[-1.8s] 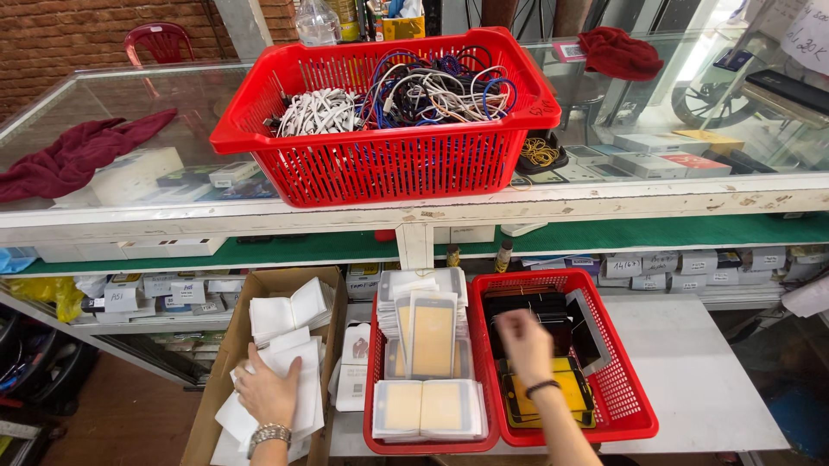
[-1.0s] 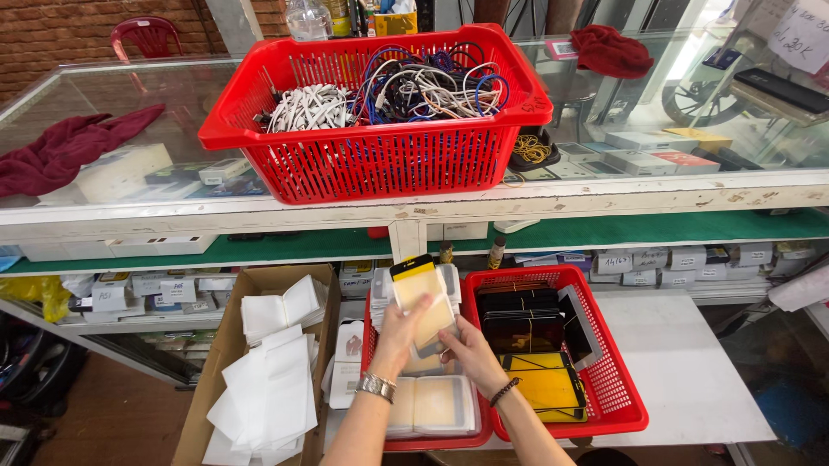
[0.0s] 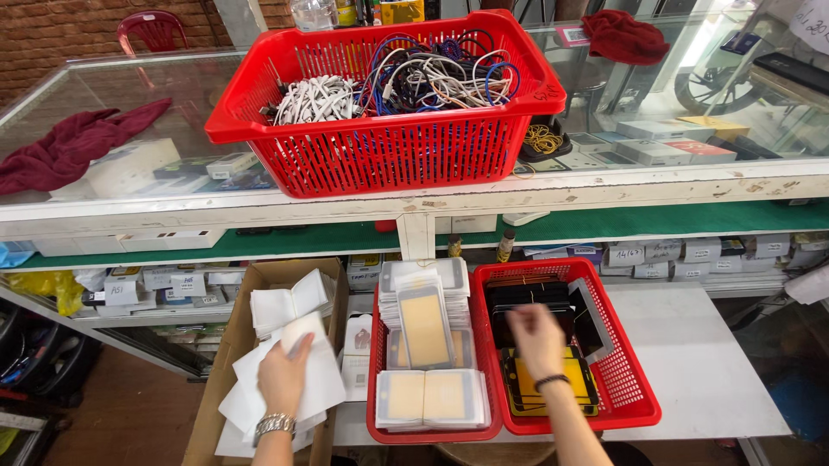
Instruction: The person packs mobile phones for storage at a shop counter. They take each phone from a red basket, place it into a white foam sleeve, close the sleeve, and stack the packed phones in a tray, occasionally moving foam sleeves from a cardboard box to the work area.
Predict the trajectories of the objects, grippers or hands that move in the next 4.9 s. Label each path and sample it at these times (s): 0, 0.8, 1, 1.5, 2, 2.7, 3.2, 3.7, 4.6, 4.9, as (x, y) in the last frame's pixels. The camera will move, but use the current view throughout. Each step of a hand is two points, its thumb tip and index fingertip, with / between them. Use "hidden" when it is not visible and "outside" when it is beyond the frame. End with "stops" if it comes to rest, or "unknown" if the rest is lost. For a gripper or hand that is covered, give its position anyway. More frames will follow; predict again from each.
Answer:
yellow and black screen protector: (425, 329) (438, 302) (441, 292) (549, 316) (551, 372) (551, 372) (551, 372) hidden hidden hidden
white foam sleeve: (425, 326) (437, 299) (447, 307) (438, 343) (414, 325) (299, 375) (299, 375) (299, 375) hidden hidden
yellow and black screen protector: hidden hidden hidden hidden hidden (435, 305) (455, 302) (547, 347) (544, 373) (544, 373)
white foam sleeve: hidden hidden hidden hidden hidden (434, 302) (450, 316) (423, 322) (286, 358) (291, 379)
left hand: (314, 335)/(290, 345) (434, 277)/(439, 274) (450, 294)/(453, 294) (450, 318)/(450, 317) (402, 298)/(399, 298) (402, 300)/(378, 276) (456, 309)/(457, 307) (416, 298)/(418, 296) (312, 320)/(267, 296) (410, 280)/(412, 272)
right hand: (510, 312)/(518, 311) (449, 321)/(444, 317) (458, 323)/(452, 318) (581, 296)/(590, 287) (444, 327)/(442, 336) (444, 301)/(446, 292) (465, 296)/(468, 285) (572, 331)/(590, 319) (435, 309)/(447, 297) (434, 308)/(431, 301)

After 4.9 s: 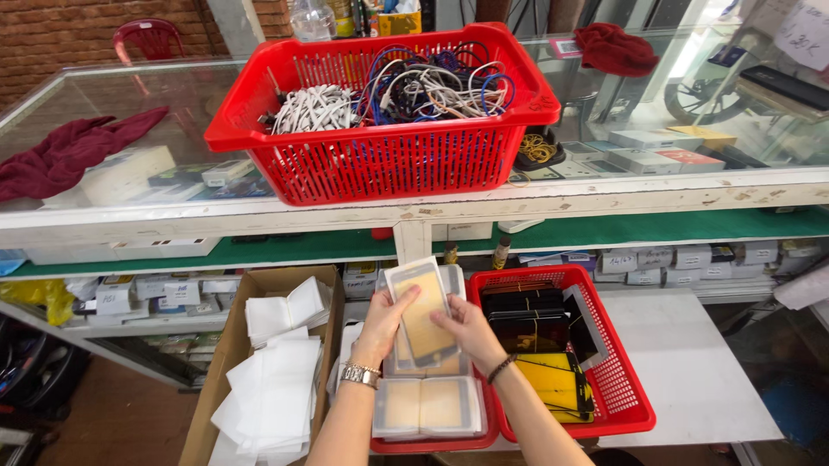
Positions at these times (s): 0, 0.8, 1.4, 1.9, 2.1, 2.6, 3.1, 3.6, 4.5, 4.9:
stack of white foam sleeves: (268, 401) (268, 401) (268, 401) (268, 401) (268, 401) (268, 401) (268, 401) (268, 401) (245, 402) (241, 413)
yellow and black screen protector: (424, 315) (545, 350) (546, 374) (546, 374) (546, 374) hidden hidden hidden hidden hidden
white foam sleeve: (422, 311) (419, 336) (366, 327) (293, 384) (293, 384) (293, 384) (293, 384) hidden hidden hidden
yellow and black screen protector: hidden hidden (419, 324) (414, 308) (417, 316) (462, 344) (537, 362) (542, 375) stops
white foam sleeve: hidden hidden (419, 323) (412, 305) (415, 310) (467, 342) (441, 335) (423, 307) hidden hidden
left hand: (411, 288)/(412, 280) (418, 309)/(420, 318) (353, 303)/(354, 319) (368, 302)/(357, 289) (411, 281)/(416, 280) (480, 325)/(475, 327) (431, 321)/(434, 321) (365, 319)/(360, 307) (255, 363)/(230, 381) (252, 384)/(249, 405)
right hand: (435, 316)/(431, 309) (574, 326)/(583, 318) (433, 328)/(432, 331) (426, 313)/(424, 310) (429, 334)/(426, 329) (483, 296)/(481, 295) (569, 335)/(582, 327) (429, 302)/(429, 291) (256, 414)/(265, 384) (248, 431)/(263, 392)

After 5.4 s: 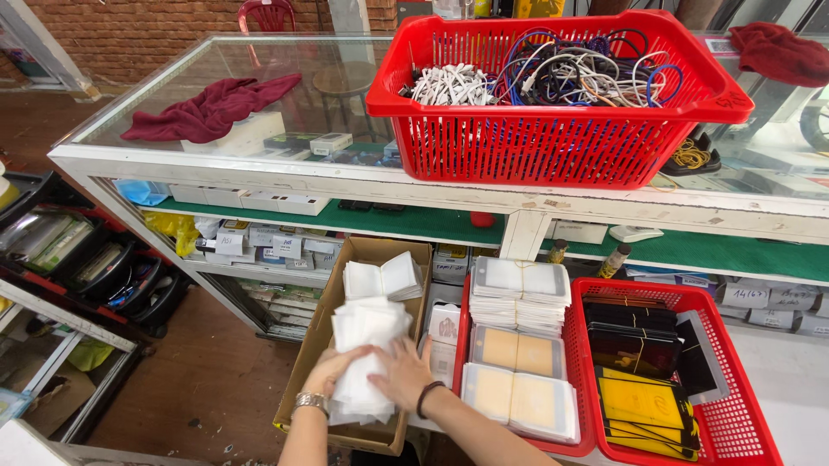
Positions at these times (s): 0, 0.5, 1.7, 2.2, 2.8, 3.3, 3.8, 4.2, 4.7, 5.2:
stack of white foam sleeves: (365, 359) (475, 308) (539, 334) (552, 333) (556, 330) (555, 324) (552, 327) stops
left hand: (375, 345)/(368, 348) (463, 318)/(468, 310) (487, 292)/(503, 280) (487, 297)/(502, 284) (490, 295)/(507, 285) (489, 290)/(509, 284) (514, 295)/(507, 294) (506, 293)/(510, 281) (485, 304)/(499, 288) (495, 295)/(505, 283)
right hand: (364, 377)/(374, 340) (493, 331)/(486, 272) (562, 378)/(568, 298) (543, 369)/(551, 294) (563, 339)/(572, 277) (625, 315)/(607, 293) (592, 297)/(596, 270) (536, 335)/(551, 275) (540, 361)/(533, 288) (540, 351)/(537, 286)

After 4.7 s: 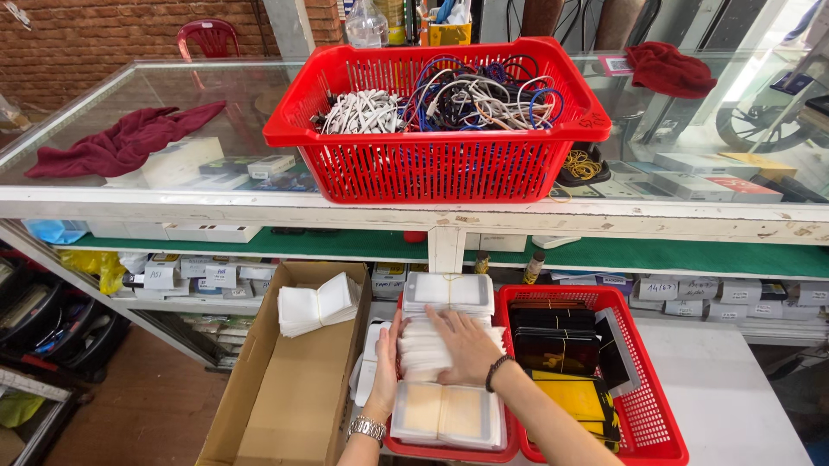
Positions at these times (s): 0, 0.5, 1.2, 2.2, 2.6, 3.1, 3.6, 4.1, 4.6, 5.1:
stack of white foam sleeves: (440, 347) (446, 346) (452, 325) (442, 324) (442, 345) (446, 346) (452, 348) (448, 351) (451, 349) (441, 349)
left hand: (383, 330)/(403, 312) (393, 320)/(411, 305) (383, 320)/(385, 298) (439, 321)/(433, 302) (373, 318)/(395, 306) (386, 328)/(410, 316) (384, 318)/(420, 314) (397, 330)/(410, 313) (388, 322)/(412, 311) (384, 321)/(410, 313)
right hand: (441, 382)/(433, 309) (442, 371)/(436, 307) (448, 333)/(454, 287) (451, 343)/(464, 286) (465, 378)/(447, 309) (464, 379)/(458, 312) (413, 370)/(438, 304) (453, 328)/(460, 306) (516, 314)/(507, 303) (445, 369)/(441, 314)

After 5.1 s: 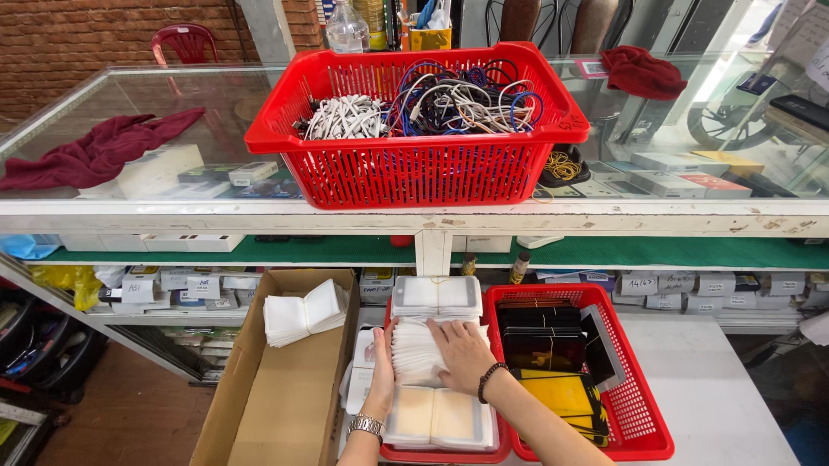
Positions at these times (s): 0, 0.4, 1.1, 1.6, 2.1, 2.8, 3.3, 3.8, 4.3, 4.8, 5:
stack of white foam sleeves: (434, 353) (436, 340) (417, 354) (397, 348) (395, 352) (402, 374) (400, 336) (419, 339) (433, 322) (413, 330) (416, 327)
thin rubber band: hidden hidden hidden hidden (428, 319) (466, 322) (410, 328) (423, 329) (434, 315) (415, 321) (418, 321)
left hand: (375, 328)/(401, 318) (405, 350)/(406, 324) (414, 331)/(421, 331) (378, 331)/(402, 328) (373, 330)/(401, 324) (410, 361)/(411, 341) (408, 311)/(394, 281) (429, 312)/(388, 281) (382, 302)/(379, 322) (407, 317)/(395, 315) (413, 320)/(386, 311)
right hand: (439, 374)/(432, 318) (436, 340)/(443, 305) (420, 327)/(434, 298) (447, 274)/(445, 269) (422, 303)/(420, 311) (457, 284)/(426, 281) (452, 335)/(453, 355) (441, 320)/(438, 317) (448, 311)/(453, 312) (460, 286)/(459, 280) (434, 299)/(445, 286)

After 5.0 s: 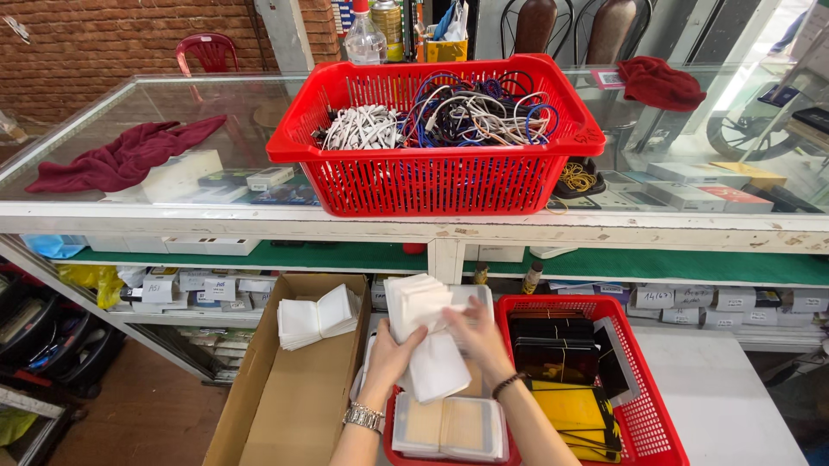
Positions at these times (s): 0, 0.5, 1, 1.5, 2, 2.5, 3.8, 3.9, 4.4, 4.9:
stack of white foam sleeves: (426, 337) (364, 326) (305, 355) (309, 340) stops
stack of yellow and black screen protectors: (574, 419) (574, 419) (574, 419) (574, 419) (585, 416) (601, 421) (506, 347) (488, 352) (444, 355) (435, 350)
thin rubber band: (429, 331) (365, 320) (306, 351) (310, 345) stops
left hand: (425, 331)/(398, 320) (344, 319)/(364, 312) (291, 339)/(303, 357) (343, 297)/(293, 302) (584, 439)/(574, 372) (586, 458)/(577, 382) (523, 378)/(483, 340) (479, 351)/(463, 339) (438, 361)/(448, 352) (429, 352)/(429, 338)
right hand: (446, 310)/(457, 297) (411, 314)/(407, 300) (395, 344)/(388, 341) (455, 329)/(455, 329) (583, 404)/(597, 375) (611, 456)/(601, 384) (507, 342)/(501, 330) (492, 347)/(479, 335) (460, 344)/(457, 340) (462, 347)/(455, 339)

